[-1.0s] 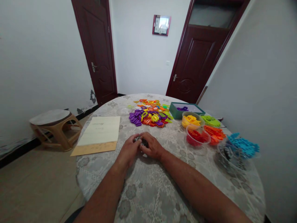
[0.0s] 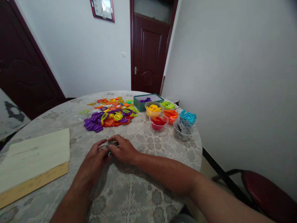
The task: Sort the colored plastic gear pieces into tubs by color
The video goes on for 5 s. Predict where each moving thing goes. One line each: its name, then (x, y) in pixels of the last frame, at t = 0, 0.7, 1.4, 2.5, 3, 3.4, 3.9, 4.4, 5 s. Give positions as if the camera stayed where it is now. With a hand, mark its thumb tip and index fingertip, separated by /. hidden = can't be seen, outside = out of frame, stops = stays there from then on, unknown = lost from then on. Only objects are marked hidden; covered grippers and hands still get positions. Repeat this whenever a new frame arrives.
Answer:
bunch of gray gear pieces: (109, 146) (180, 118) hidden hidden hidden hidden hidden hidden hidden
pile of mixed colored gear pieces: (115, 117) (115, 117) (115, 117) hidden (117, 121) (116, 125) (113, 140) (116, 142) (119, 145)
right hand: (111, 148)/(107, 143) (179, 118)/(177, 115) (177, 123)/(175, 123) unknown

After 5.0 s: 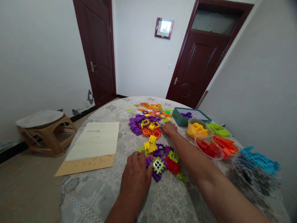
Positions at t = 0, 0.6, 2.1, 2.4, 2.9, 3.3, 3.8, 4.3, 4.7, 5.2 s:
bunch of yellow gear pieces: hidden hidden hidden hidden hidden (171, 171) (171, 164) (175, 159) (180, 155) (189, 152)
left hand: (148, 165)/(146, 153) (151, 166)/(146, 153) (161, 187)/(151, 155) (154, 176)/(147, 152) (162, 185)/(159, 156) (154, 160)/(152, 149) (164, 166)/(160, 155) (164, 172)/(161, 159) (156, 164)/(152, 160) (155, 158)/(151, 152)
right hand: (163, 124)/(166, 124) (165, 149)/(168, 150) (152, 132)/(155, 132) (159, 143)/(155, 142) (174, 180)/(169, 163) (181, 173)/(174, 162) (174, 176)/(172, 160) (178, 164)/(174, 155) (182, 159)/(179, 161) (191, 151)/(186, 154)

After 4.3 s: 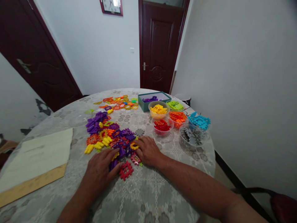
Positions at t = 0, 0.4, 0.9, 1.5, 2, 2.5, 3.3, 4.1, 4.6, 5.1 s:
pile of mixed colored gear pieces: (121, 145) (124, 148) (122, 151) stops
bunch of yellow gear pieces: (135, 146) (138, 141) (144, 136) (143, 136) (125, 155) (113, 153) (95, 149) (97, 153) (132, 122) (155, 109)
left hand: (121, 162)/(119, 152) (111, 158)/(109, 156) (110, 154)/(108, 149) (93, 153)/(99, 151) (112, 165)/(113, 153) (92, 158)/(92, 157) (64, 154)/(62, 149) (99, 158)/(101, 149) (99, 156)/(102, 147) (75, 153)/(79, 148)
right hand: (137, 150)/(134, 143) (139, 144)/(138, 147) (145, 134)/(144, 138) (146, 135)/(143, 138) (130, 158)/(127, 156) (127, 159)/(122, 156) (107, 144)/(108, 139) (99, 155)/(99, 149) (129, 123)/(132, 117) (153, 105)/(155, 103)

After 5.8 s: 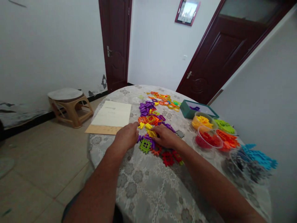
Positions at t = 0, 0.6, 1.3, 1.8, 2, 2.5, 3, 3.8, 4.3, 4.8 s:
stack of yellow gear pieces: (148, 129) (138, 129) (139, 126) (150, 119) (176, 118) (210, 110) hidden hidden hidden hidden
left hand: (137, 130)/(139, 126) (135, 134)/(138, 128) (139, 128)/(138, 125) (144, 122)/(146, 121) (153, 125)/(154, 126) (154, 128)/(152, 129) (151, 129)/(149, 129) (150, 132)/(149, 132) stops
right hand: (153, 138)/(149, 131) (148, 125)/(151, 128) (143, 130)/(143, 125) (148, 126)/(148, 120) (151, 128)/(152, 122) (193, 116)/(194, 112) unknown

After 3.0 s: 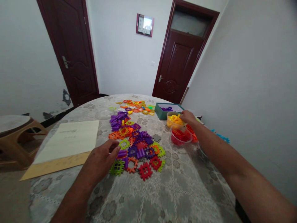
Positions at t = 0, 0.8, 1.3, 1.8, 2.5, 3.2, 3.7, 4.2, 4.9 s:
left hand: (120, 147)/(119, 146) (119, 150)/(120, 150) (119, 150)/(120, 150) (118, 150)/(120, 149) (115, 152)/(116, 148) (114, 158)/(115, 149) (122, 160)/(121, 153) (124, 155)/(124, 150) (122, 157)/(120, 153)

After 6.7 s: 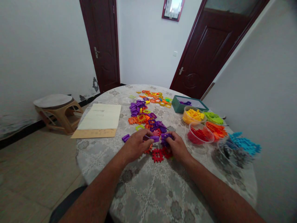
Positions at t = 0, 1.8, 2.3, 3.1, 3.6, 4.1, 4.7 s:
bunch of purple gear pieces: (165, 138) (184, 100) hidden hidden hidden hidden hidden
dark purple gear pieces: hidden (161, 127) (161, 127) (159, 126) (165, 126) (156, 126) (153, 130)
ridged purple plastic piece: (126, 138) (126, 138) (126, 138) (124, 138) (125, 134) (133, 128) hidden
left hand: (153, 140)/(154, 139) (129, 129)/(129, 127) (123, 135)/(124, 130) (124, 142)/(128, 137) (125, 138)/(127, 136) (135, 132)/(138, 126) (126, 144)/(135, 138)
right hand: (165, 137)/(164, 135) (183, 96)/(186, 95) unknown

